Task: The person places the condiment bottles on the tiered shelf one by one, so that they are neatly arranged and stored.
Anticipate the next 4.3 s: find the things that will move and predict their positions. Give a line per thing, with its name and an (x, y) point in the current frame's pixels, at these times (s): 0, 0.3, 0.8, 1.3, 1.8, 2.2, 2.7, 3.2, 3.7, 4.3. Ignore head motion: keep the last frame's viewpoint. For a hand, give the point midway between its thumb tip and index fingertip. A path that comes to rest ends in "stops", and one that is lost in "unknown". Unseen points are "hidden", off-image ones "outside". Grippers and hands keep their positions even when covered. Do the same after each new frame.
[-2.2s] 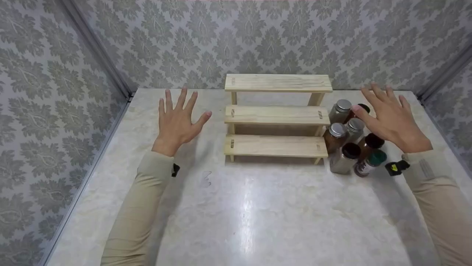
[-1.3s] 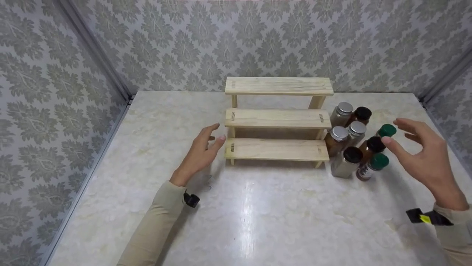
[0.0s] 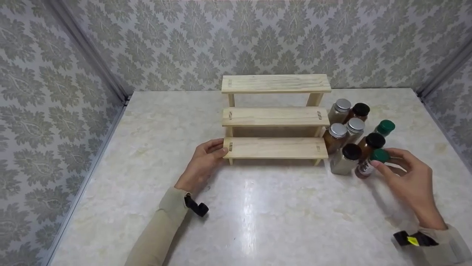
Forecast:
green-capped bottle of red spice: (371, 164) (379, 159) (375, 134) (340, 103) (304, 82) (280, 69) (256, 66) (240, 68) stops
right hand: (374, 155) (381, 149) (382, 120) (344, 86) (305, 65) (278, 53) (252, 51) (235, 53) (235, 52) (249, 53)

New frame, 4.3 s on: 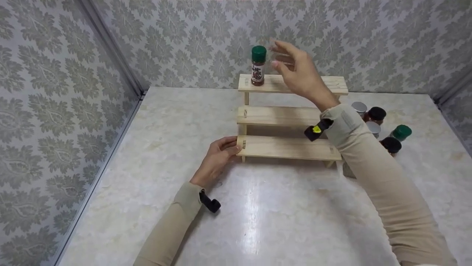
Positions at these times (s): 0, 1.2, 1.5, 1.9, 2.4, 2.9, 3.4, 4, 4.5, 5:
black-capped jar of grey-green spice: (348, 171) (348, 171) (348, 171) (363, 161) (362, 162) (367, 157) (370, 139) (340, 104) (308, 79) (285, 69)
right hand: (269, 53) (358, 131) (361, 146) (357, 152) (357, 154) (363, 146) (367, 125) (338, 90) (303, 64) (278, 54)

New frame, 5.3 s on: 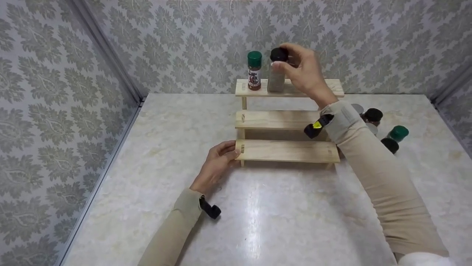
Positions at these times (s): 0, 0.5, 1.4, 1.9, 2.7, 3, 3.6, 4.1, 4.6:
black-capped jar of orange-brown spice: (389, 147) (389, 147) (389, 147) (389, 147) (382, 158) (380, 157) (379, 157) (384, 152) (388, 129)
right hand: (270, 56) (269, 56) (338, 74) (365, 107) (377, 141) (377, 141) (376, 145) (382, 139) (387, 114)

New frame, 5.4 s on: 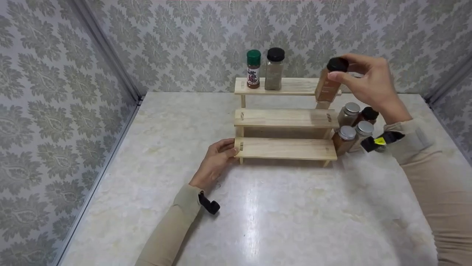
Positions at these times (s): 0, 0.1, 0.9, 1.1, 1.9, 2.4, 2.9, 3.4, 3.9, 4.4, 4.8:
black-capped jar of orange-brown spice: (330, 81) (327, 78) (301, 69) stops
green-capped bottle of grey spice: (394, 129) (394, 129) (394, 129) (394, 129) (394, 129) (394, 129) (394, 129) (388, 137) (387, 137) (390, 135) (402, 116)
right hand: (327, 67) (322, 65) (295, 54) (295, 56) (323, 55) (371, 79) (392, 107) (386, 127) (382, 135) (385, 129) (395, 110)

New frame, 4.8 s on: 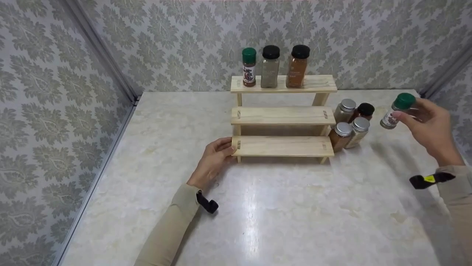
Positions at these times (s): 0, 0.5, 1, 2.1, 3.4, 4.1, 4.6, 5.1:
green-capped bottle of grey spice: (396, 112) (386, 91) (356, 77) (322, 68) stops
right hand: (390, 106) (381, 84) (353, 71) (315, 62) (335, 62) (352, 94) (355, 116) (354, 122)

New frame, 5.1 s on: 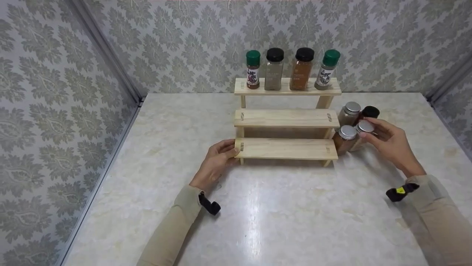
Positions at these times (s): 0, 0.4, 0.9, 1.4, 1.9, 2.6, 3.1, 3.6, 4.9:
silver-capped jar of beige spice: (361, 135) (361, 135) (365, 134) (374, 122) (369, 101) (315, 88) (286, 89) (257, 99) (253, 104)
right hand: (358, 125) (358, 126) (364, 123) (373, 110) (369, 86) (313, 74) (278, 75) (249, 86) (259, 91)

